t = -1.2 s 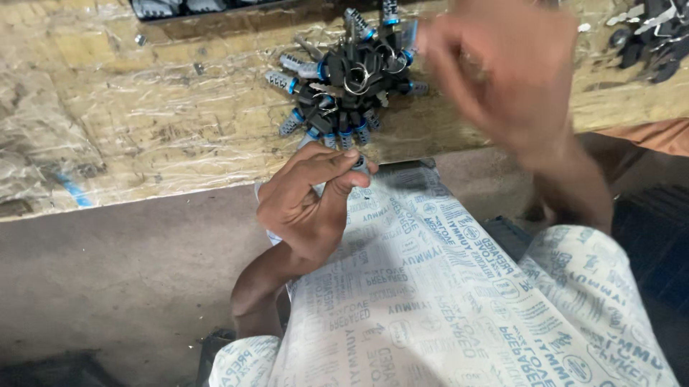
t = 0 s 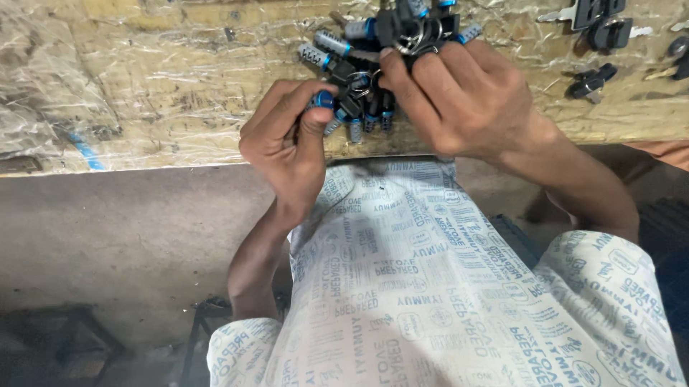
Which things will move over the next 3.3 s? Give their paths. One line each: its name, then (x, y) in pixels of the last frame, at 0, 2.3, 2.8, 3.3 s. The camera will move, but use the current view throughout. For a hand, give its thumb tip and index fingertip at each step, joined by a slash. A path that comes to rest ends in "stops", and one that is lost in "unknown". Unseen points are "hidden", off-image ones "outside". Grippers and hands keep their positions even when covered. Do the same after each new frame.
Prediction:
grey lock cylinder: (321, 102) (346, 62) stops
blue lock cap: (323, 99) (362, 62) stops
black-headed keys on a ring: (404, 35) (383, 60) stops
left hand: (332, 102)/(326, 82) (400, 127)/(415, 123) (355, 99)/(360, 97) (377, 84)/(392, 83)
right hand: (404, 78)/(390, 56) (419, 134)/(414, 122) unknown

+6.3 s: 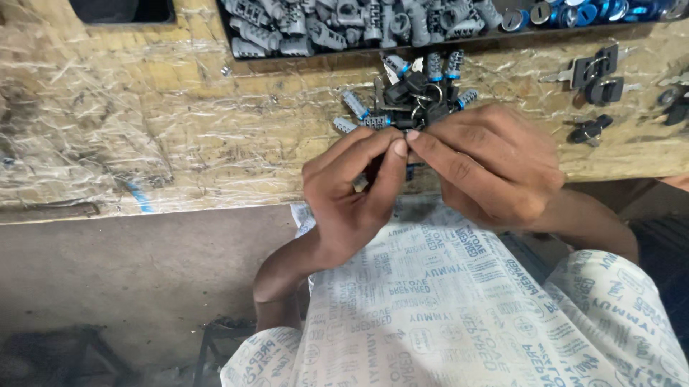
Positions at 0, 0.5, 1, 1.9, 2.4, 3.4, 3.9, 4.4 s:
grey lock cylinder: hidden hidden hidden (440, 174) (434, 172) (333, 133) (295, 132) (342, 159)
left hand: (394, 152)/(401, 144) (364, 138)/(375, 139) (364, 131)/(381, 138) (417, 169)/(419, 175) (421, 168)/(414, 176) (319, 131)/(317, 123) (280, 131)/(276, 124) (330, 157)/(325, 147)

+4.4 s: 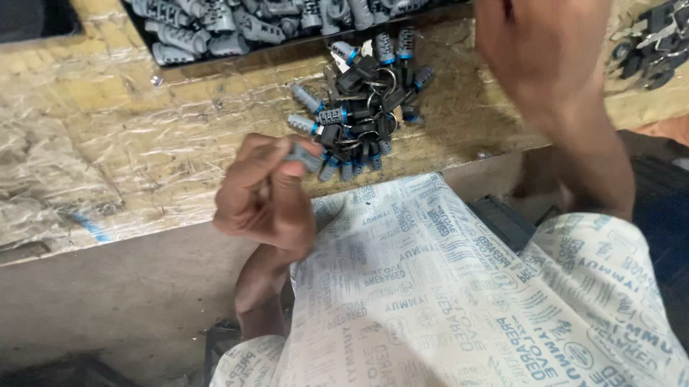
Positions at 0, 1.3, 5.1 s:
grey lock cylinder: (305, 157) (315, 172) hidden
left hand: (291, 156)/(284, 147) (324, 170)/(317, 152) (350, 104)/(358, 100)

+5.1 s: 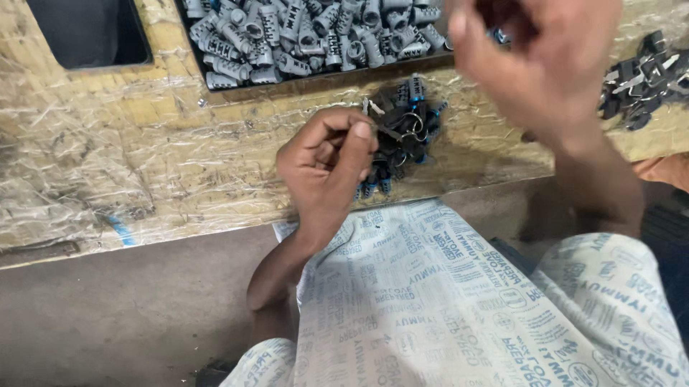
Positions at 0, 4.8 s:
left hand: (362, 131)/(369, 128) (323, 129)/(335, 130)
right hand: (441, 48)/(456, 46) (363, 71)/(374, 66)

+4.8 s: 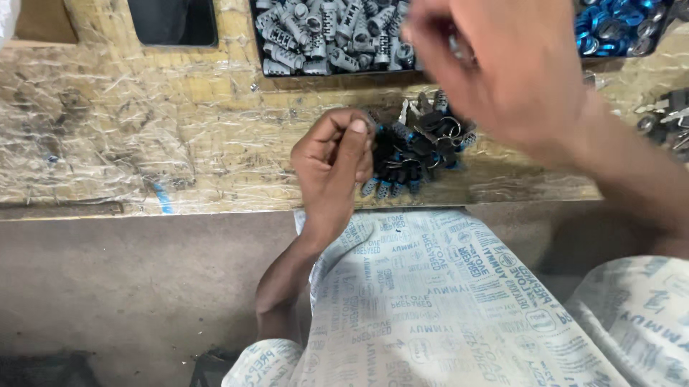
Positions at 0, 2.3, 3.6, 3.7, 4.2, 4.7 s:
grey lock cylinder: hidden hidden (437, 172) (436, 171) (446, 188) (438, 183)
left hand: (360, 127)/(371, 129) (374, 139)/(393, 147) (420, 164)/(413, 173) (421, 165)/(412, 179) (431, 181)/(417, 194) (425, 173)/(410, 187)
right hand: (410, 72)/(421, 67) (470, 67)/(477, 55) (451, 160)/(442, 151) (460, 164)/(448, 152) (463, 178)/(457, 172) (468, 179)/(456, 163)

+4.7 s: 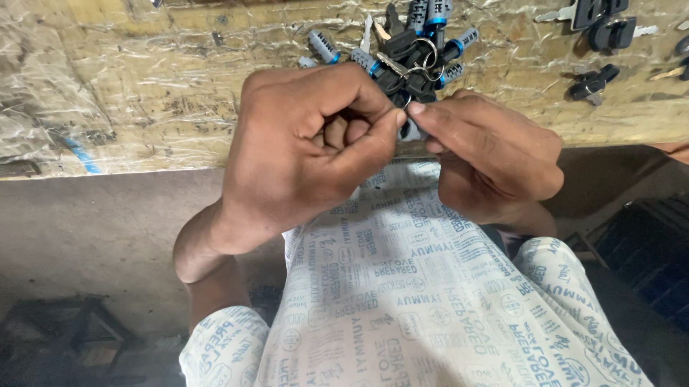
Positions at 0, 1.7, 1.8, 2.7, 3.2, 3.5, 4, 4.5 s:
grey lock cylinder: (412, 130) (368, 151) (376, 165) (357, 191) (276, 133) (312, 109) (352, 103) hidden
blue lock cap: hidden hidden (438, 96) (361, 186) (278, 128) (322, 109) (361, 104) (416, 96)
black-headed keys on a ring: (405, 46) (405, 46) (405, 46) (405, 46) (415, 56) (447, 90) (444, 102) (443, 83)
left hand: (393, 117)/(375, 136) (353, 149)/(364, 133) (361, 160)/(379, 146) (368, 190)/(380, 168) (279, 127)/(282, 114) (332, 118)/(328, 87) (360, 107)/(370, 82) (404, 114)/(407, 78)
right hand: (451, 123)/(432, 104) (495, 33)/(505, 25) (440, 107)/(448, 98) (382, 193)/(375, 183) (411, 84)/(423, 55) (460, 95)/(463, 73) (444, 130)/(421, 97) (433, 80)/(421, 64)

